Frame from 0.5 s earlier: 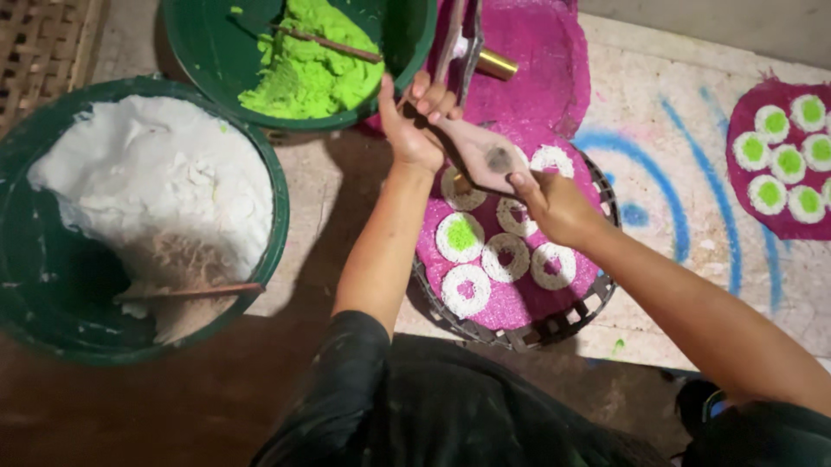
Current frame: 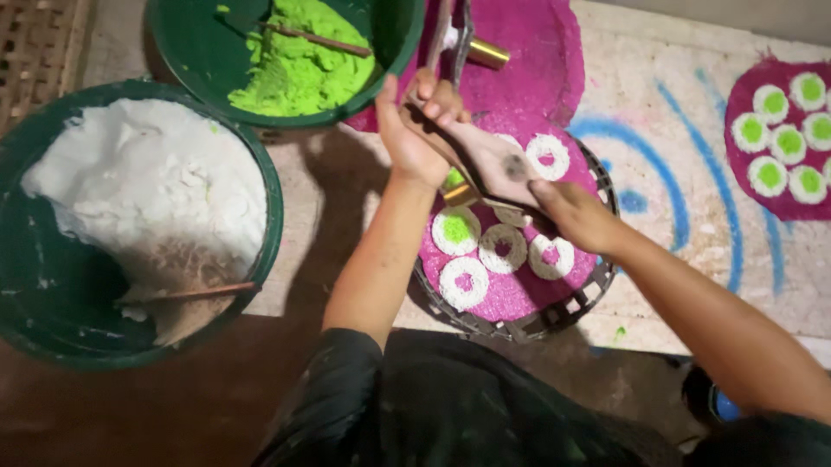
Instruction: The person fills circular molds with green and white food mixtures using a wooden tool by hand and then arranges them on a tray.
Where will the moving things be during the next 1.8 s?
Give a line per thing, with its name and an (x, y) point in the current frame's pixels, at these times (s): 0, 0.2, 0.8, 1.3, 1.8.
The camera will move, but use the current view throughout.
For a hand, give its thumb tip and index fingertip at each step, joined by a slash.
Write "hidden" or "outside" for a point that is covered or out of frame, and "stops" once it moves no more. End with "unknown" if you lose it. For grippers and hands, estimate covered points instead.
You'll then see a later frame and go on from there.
wooden dough press with brass nozzle: (491, 162) (537, 171) (546, 170) (547, 217) (548, 208)
left hand: (390, 83)/(420, 105) (455, 90)/(474, 112) (480, 87)/(495, 112) (474, 139)/(486, 161) (471, 130)/(495, 154)
right hand: (536, 184)/(539, 223) (584, 191)/(593, 231) (577, 192)/(584, 194) (579, 242)/(582, 250) (580, 235)/(581, 251)

